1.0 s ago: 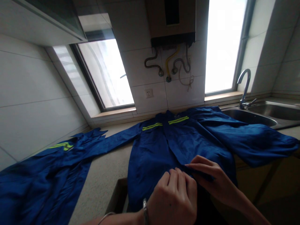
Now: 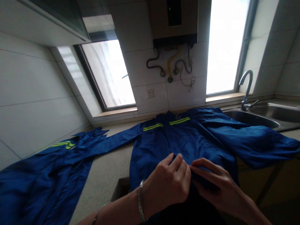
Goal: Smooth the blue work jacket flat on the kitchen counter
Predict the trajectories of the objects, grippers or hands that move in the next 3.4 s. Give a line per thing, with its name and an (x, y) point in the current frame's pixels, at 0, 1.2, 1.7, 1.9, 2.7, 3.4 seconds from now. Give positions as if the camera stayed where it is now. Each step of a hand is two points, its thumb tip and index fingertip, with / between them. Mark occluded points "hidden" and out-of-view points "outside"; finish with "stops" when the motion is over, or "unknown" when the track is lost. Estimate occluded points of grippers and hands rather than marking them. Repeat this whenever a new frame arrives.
left hand: (187, 176)/(189, 167) (148, 139)/(148, 137) (152, 144)/(153, 139) stops

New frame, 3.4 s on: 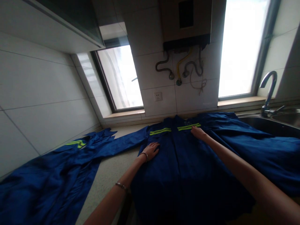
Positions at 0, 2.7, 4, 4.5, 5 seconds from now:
left hand: (159, 150)/(160, 145) (167, 137)/(166, 136) (161, 137)/(160, 137) (160, 136)/(160, 137) (195, 147)/(190, 140)
right hand: (194, 132)/(193, 134) (194, 133)/(193, 134) (265, 201)/(256, 190) unknown

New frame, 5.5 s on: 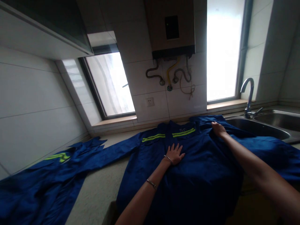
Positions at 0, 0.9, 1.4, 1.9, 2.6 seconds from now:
blue work jacket with yellow stripes: (177, 164) (176, 167) (177, 168) (176, 169) (176, 171)
right hand: (215, 126)/(213, 126) (203, 138)/(208, 142) (203, 137)/(207, 139) (207, 136)/(207, 133) (211, 151)/(213, 153)

